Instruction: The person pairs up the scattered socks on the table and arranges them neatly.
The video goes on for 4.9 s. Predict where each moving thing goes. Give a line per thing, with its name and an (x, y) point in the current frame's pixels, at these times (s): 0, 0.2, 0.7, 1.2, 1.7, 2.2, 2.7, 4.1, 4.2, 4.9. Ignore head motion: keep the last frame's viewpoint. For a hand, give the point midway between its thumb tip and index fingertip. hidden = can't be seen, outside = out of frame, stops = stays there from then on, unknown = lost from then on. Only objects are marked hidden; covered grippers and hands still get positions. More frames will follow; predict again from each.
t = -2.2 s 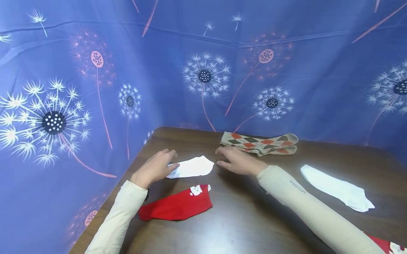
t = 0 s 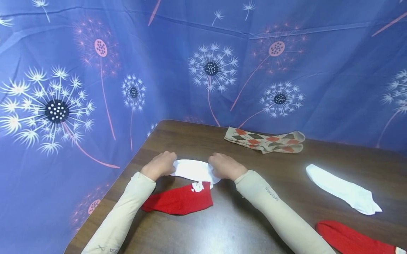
white ankle sock: (192, 170) (193, 172) (200, 165) (206, 164) (216, 165) (228, 173) (238, 180) (257, 207) (256, 207) (259, 210)
left hand: (175, 168) (176, 170) (179, 168) (184, 170) (190, 170) (200, 175) (208, 182) (225, 205) (226, 206) (228, 208)
right hand: (215, 171) (216, 173) (223, 160) (228, 158) (239, 159) (253, 168) (264, 176) (284, 206) (284, 207) (286, 211)

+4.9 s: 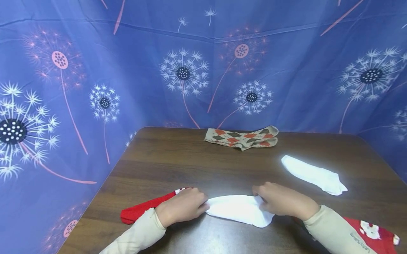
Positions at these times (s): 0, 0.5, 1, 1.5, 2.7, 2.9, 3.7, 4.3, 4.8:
white ankle sock: (314, 175) (314, 175) (314, 175) (314, 175) (314, 175) (314, 175) (314, 175) (324, 174) (325, 176)
left hand: (207, 210) (205, 201) (213, 201) (230, 183) (266, 160) (269, 159) (280, 159) (292, 162) (291, 161)
right hand: (262, 206) (268, 197) (278, 186) (289, 177) (309, 165) (312, 168) (332, 174) (338, 181) unknown

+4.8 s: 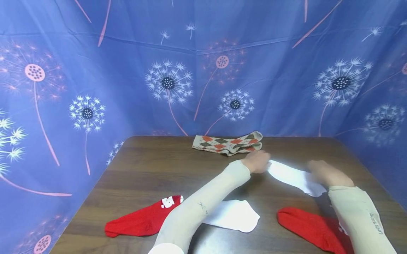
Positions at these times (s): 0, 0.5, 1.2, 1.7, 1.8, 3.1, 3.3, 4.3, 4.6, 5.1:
white ankle sock: (296, 177) (291, 174) (283, 163) (281, 161) (280, 161) (251, 171) (247, 174) (231, 191) (228, 200) (224, 208)
left hand: (274, 164) (269, 165) (259, 158) (256, 155) (256, 155) (227, 168) (223, 171) (201, 191) (196, 200) (195, 203)

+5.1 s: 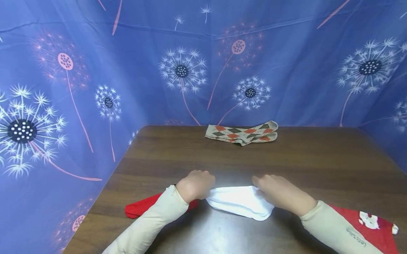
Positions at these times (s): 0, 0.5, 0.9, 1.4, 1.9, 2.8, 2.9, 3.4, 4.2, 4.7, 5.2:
white ankle sock: (240, 198) (238, 198) (240, 197) (239, 196) (239, 186) (241, 153) stops
red sock with white motif: (147, 205) (147, 205) (147, 205) (147, 205) (147, 205) (147, 205) (147, 205) (147, 205) (147, 205) (147, 205) (128, 211)
left hand: (209, 192) (215, 193) (235, 217) (236, 225) (236, 212) (243, 167) (243, 164) (215, 164) (162, 183) (152, 192) (144, 202)
right hand: (263, 193) (260, 189) (255, 210) (255, 218) (253, 204) (251, 167) (250, 164) (253, 166) (226, 176) (191, 174) (190, 191)

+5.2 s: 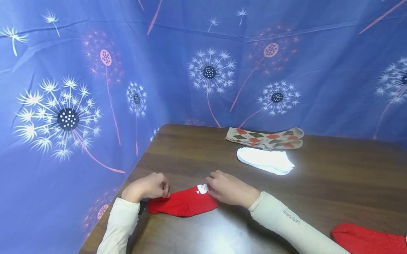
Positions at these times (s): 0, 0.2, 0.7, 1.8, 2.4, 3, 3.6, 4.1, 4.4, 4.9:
red sock with white motif: (184, 202) (188, 205) (198, 202) (233, 183) (242, 184) (253, 183) (264, 187) (274, 191) (279, 195) (280, 196)
left hand: (167, 198) (164, 201) (168, 196) (194, 179) (202, 178) (209, 178) (220, 183) (230, 189) (237, 192) (240, 192)
right hand: (212, 192) (214, 194) (218, 192) (246, 182) (257, 185) (269, 184) (283, 187) (294, 189) (300, 193) (302, 194)

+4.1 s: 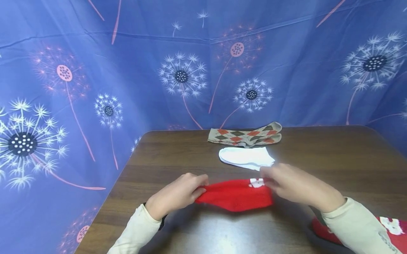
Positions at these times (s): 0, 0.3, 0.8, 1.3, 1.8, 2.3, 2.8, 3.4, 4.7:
red sock with white motif: (235, 195) (243, 197) (248, 198) (253, 200) (256, 201) stops
left hand: (209, 193) (216, 195) (221, 194) (224, 191) (223, 193) (232, 200) (241, 203) (258, 209) (291, 223)
right hand: (270, 186) (276, 189) (279, 189) (283, 193) (284, 192) (286, 189) (299, 192) (311, 190) (357, 208)

